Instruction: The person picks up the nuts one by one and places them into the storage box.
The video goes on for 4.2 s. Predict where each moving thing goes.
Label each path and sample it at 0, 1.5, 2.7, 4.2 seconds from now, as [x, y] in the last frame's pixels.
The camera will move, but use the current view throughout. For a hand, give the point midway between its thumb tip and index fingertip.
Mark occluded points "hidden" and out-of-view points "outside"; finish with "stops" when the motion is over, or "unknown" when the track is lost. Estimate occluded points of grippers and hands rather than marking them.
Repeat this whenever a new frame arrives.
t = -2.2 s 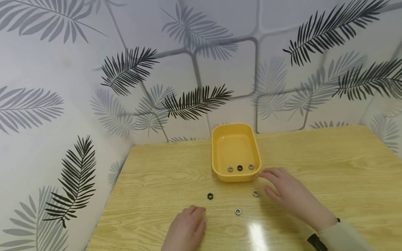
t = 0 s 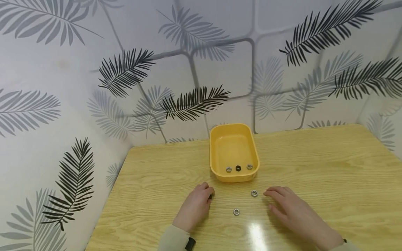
black hex nut: [210, 197] [209, 188] [218, 164] [230, 156]
left hand: [212, 191] [211, 183] [220, 162] [230, 154]

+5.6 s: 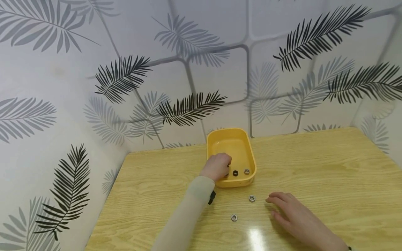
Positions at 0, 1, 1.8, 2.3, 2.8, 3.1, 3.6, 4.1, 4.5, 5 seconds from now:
left hand: [225, 163] [228, 162] [226, 167] [219, 187] [217, 197] [215, 203] [213, 208] stops
right hand: [264, 200] [264, 200] [264, 200] [263, 198] [259, 191] [254, 189] [248, 190] [247, 193] stops

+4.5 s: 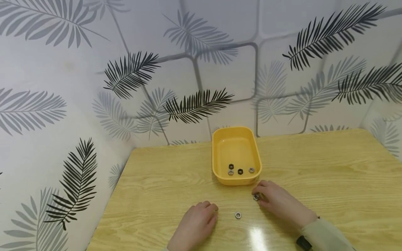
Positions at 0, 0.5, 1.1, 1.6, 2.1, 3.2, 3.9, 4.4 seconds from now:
silver hex nut: [256, 197] [258, 197] [261, 196] [263, 186] [263, 172] [251, 155] [245, 151] [241, 152]
right hand: [252, 192] [252, 193] [254, 194] [257, 184] [257, 171] [248, 154] [241, 151] [237, 152]

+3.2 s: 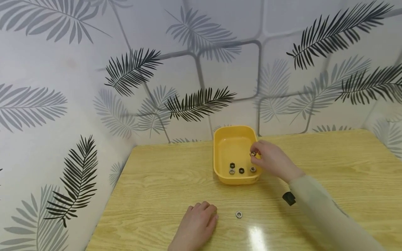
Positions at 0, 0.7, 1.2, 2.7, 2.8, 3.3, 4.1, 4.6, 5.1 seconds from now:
silver hex nut: [252, 154] [247, 151] [242, 152] [238, 159] stops
left hand: [217, 207] [216, 207] [216, 207] [216, 208] [216, 208] [216, 207] [217, 206] [221, 201] [238, 201]
right hand: [249, 153] [243, 150] [238, 151] [236, 156] [237, 156] [243, 158] [259, 180] [263, 192] [264, 194]

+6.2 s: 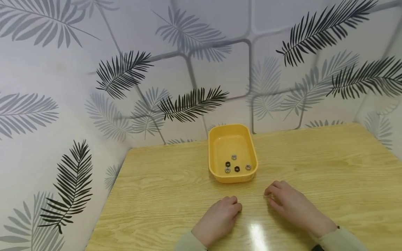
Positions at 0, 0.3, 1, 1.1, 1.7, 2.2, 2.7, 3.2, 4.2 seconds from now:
silver hex nut: hidden hidden hidden hidden [228, 187] [224, 169] [228, 157] [234, 155] hidden
left hand: [237, 206] [236, 206] [235, 203] [235, 201] [229, 185] [228, 168] [230, 155] [234, 153] [237, 150]

